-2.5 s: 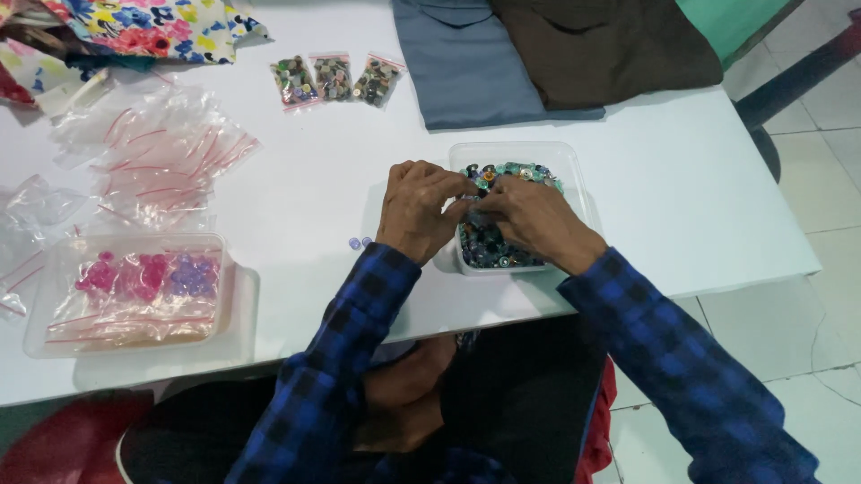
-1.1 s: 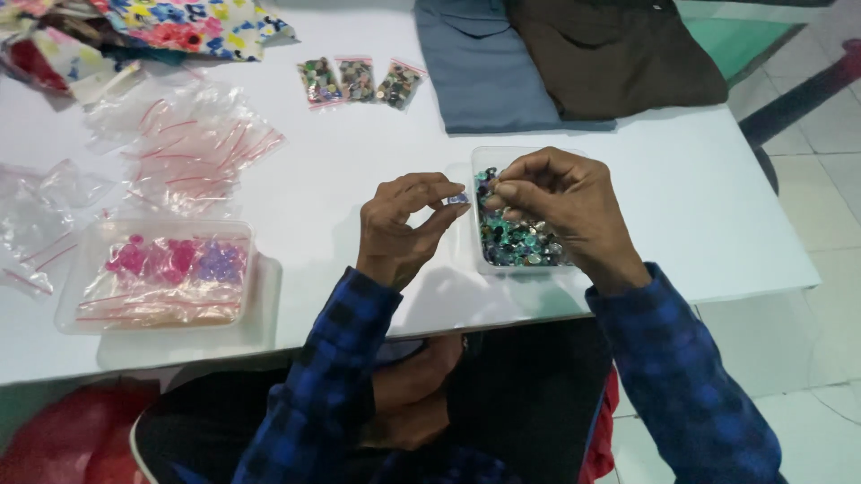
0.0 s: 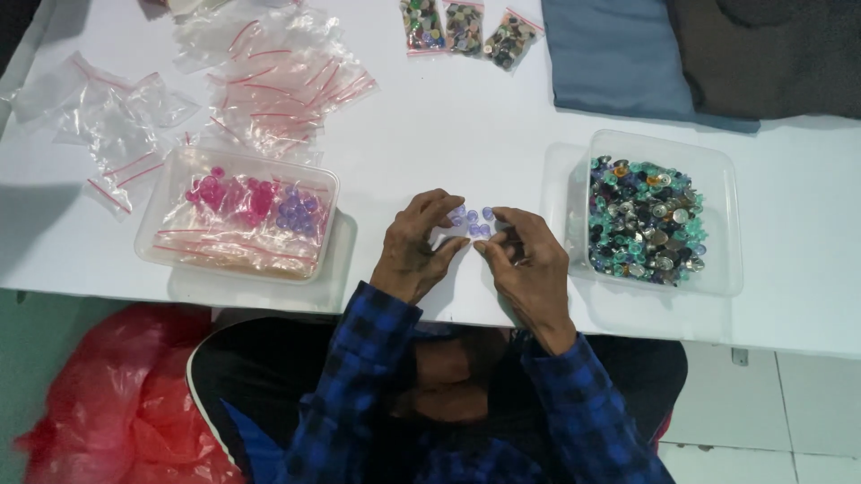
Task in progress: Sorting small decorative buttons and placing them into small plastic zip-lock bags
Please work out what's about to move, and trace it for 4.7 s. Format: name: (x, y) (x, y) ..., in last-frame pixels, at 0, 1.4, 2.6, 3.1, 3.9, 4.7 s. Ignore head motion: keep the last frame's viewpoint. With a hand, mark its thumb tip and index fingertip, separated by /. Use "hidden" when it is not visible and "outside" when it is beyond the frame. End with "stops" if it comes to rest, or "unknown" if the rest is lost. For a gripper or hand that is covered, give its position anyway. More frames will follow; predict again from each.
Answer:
left hand: (466, 240)/(463, 203) (600, 229)/(607, 219) (593, 191)/(603, 182) (593, 187)/(601, 178) (587, 178)/(594, 171) (622, 186)/(611, 180)
right hand: (476, 240)/(496, 209) (672, 218)/(666, 198) (611, 200)/(616, 192) (641, 210)/(628, 202) (634, 202)/(624, 196) (637, 182)/(617, 184)

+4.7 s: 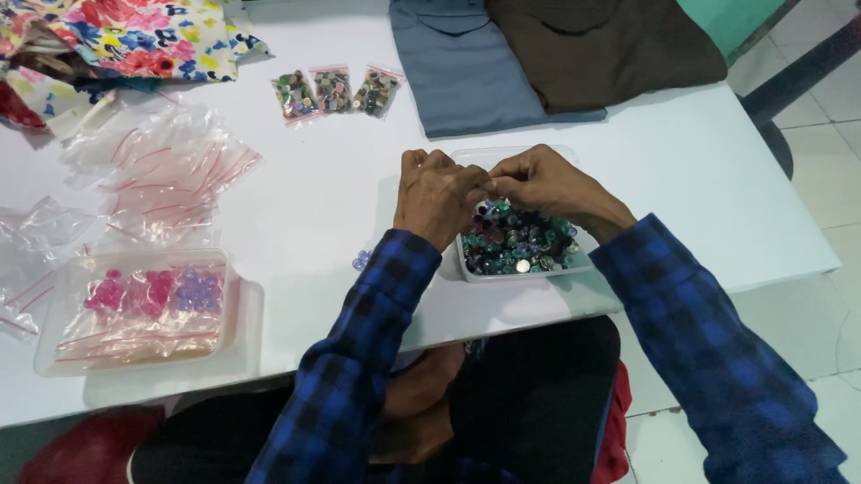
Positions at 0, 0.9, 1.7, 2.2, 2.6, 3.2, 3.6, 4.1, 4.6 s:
left hand: (487, 191)/(478, 189) (471, 178)/(476, 171) (467, 181)/(478, 177) (474, 180)/(482, 181) (469, 181)/(483, 180) (468, 184)/(481, 182) (469, 183)/(482, 183) (470, 186)/(480, 185) (469, 195)/(484, 189)
right hand: (493, 186)/(479, 192) (493, 187)/(497, 187) (511, 187)/(503, 183) (510, 190)/(506, 183) (514, 181)/(502, 176) (507, 204)/(503, 195) (511, 196)/(507, 195) (501, 202)/(501, 204) (498, 192)/(495, 177)

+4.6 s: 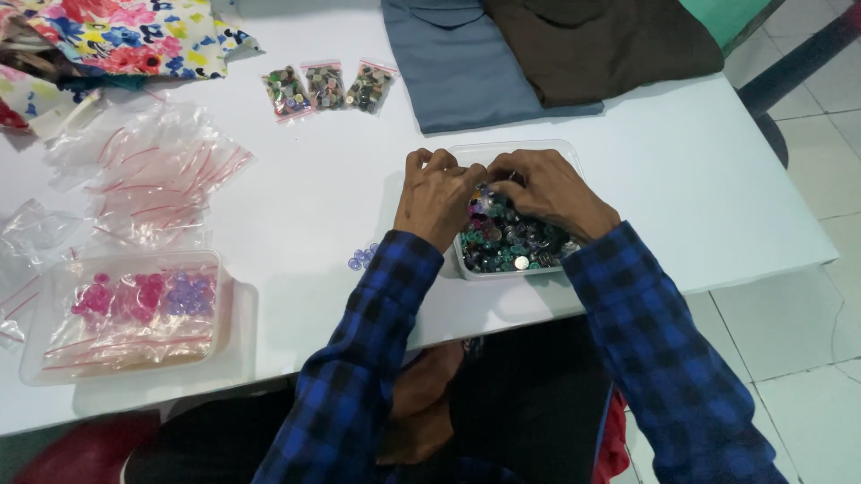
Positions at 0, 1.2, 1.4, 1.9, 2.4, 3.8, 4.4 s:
translucent purple button: hidden hidden hidden (478, 183) (355, 232) hidden hidden
left hand: (461, 190)/(477, 184) (467, 185)/(476, 180) (468, 185)/(473, 179) (471, 175)/(472, 171) (362, 234)/(360, 220) (353, 272)/(349, 247) (354, 278)/(351, 256)
right hand: (491, 187)/(488, 172) (491, 208)/(496, 200) (486, 196)/(483, 188) (479, 175)/(470, 164) (366, 233)/(363, 217) (356, 287)/(354, 245) (361, 282)/(355, 241)

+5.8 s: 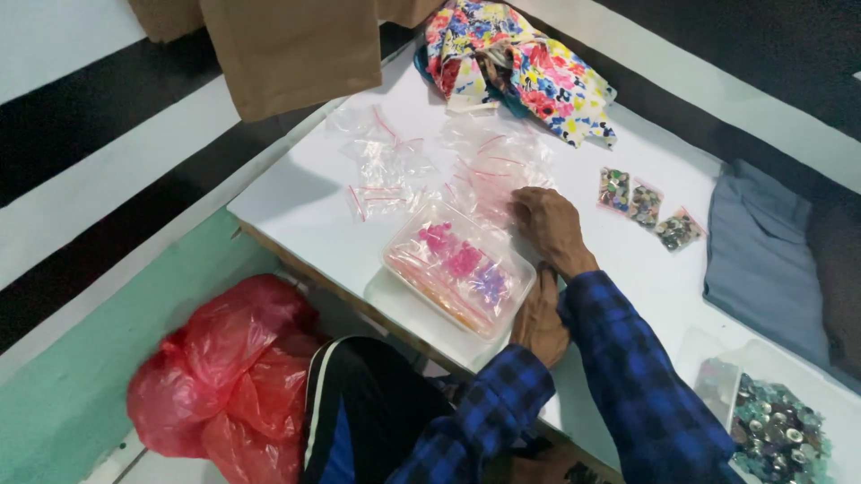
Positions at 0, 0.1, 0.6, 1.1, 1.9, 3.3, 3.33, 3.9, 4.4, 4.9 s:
small clear zip-lock bag: hidden (506, 203) (549, 213) (655, 276) (745, 382) (692, 395) (692, 396) (670, 433) (646, 432) (637, 400)
left hand: (562, 302)/(551, 264) (562, 309)/(553, 268) (561, 299)/(561, 263) (611, 305)/(587, 266) (722, 396)/(720, 381) (657, 429)/(675, 427) (656, 428)/(674, 427) (640, 434)/(653, 429) (636, 421)/(628, 412) (632, 377)/(624, 363)
right hand: (514, 207)/(511, 193) (520, 202)/(516, 193) (581, 200)/(571, 191) (683, 302)/(674, 295) (729, 400)/(727, 390) (732, 455)/(702, 440) (733, 460)/(703, 443) (717, 480)/(681, 444) (688, 455)/(667, 433) (681, 408)/(707, 368)

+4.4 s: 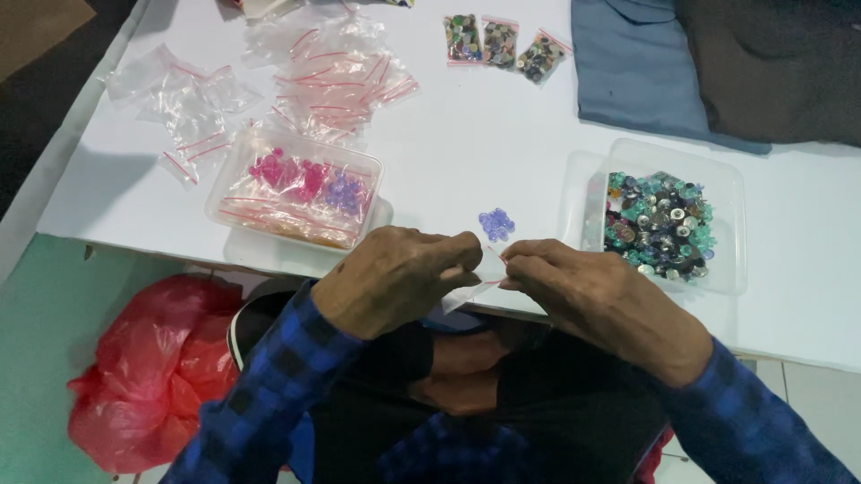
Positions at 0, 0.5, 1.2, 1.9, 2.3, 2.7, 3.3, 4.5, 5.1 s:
small clear zip-lock bag: (479, 278) (478, 251) (460, 221) (464, 220) (461, 219) (456, 219) (465, 215) (475, 216) (477, 208)
left hand: (472, 271)/(466, 266) (468, 231)/(454, 221) (452, 214)/(446, 195) (451, 217)/(458, 195) (452, 214)/(457, 194) (443, 217)/(452, 198) (456, 216)/(463, 196) (464, 214)/(470, 192) (466, 215)/(471, 191)
right hand: (515, 283)/(491, 272) (511, 241)/(513, 192) (510, 228)/(493, 219) (501, 212)/(504, 196) (489, 199)/(490, 176) (504, 235)/(506, 214) (512, 214)/(509, 199) (511, 224)/(516, 214) (488, 200)/(492, 177)

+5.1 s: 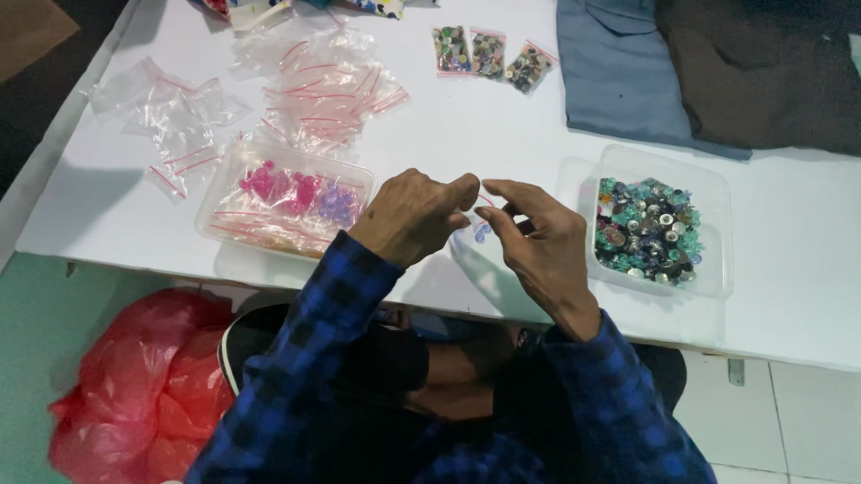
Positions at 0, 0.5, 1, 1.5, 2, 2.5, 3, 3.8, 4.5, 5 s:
small clear zip-lock bag: (471, 215) (453, 223) (455, 221) (454, 220) (460, 222) (490, 207) (479, 214) (474, 214) (484, 183) (468, 192)
bunch of purple buttons: (482, 231) (442, 239) (444, 239) (444, 239) (452, 241) (480, 229) (479, 232) (471, 236) (496, 197) (480, 183)
left hand: (460, 222)/(465, 198) (439, 218)/(448, 195) (448, 218)/(443, 205) (447, 221)/(449, 199) (449, 220)/(452, 198) (499, 192)/(466, 148) (493, 178)/(478, 179) (480, 177)/(472, 184) (469, 160)/(462, 165) (416, 210)/(405, 215)
right hand: (482, 207)/(486, 184) (481, 233)/(475, 227) (487, 238)/(475, 226) (478, 210)/(474, 193) (472, 209)/(468, 153) (500, 202)/(512, 148) (487, 181)/(481, 177) (488, 183)/(479, 172) (489, 188)/(494, 174) (491, 182)/(499, 166)

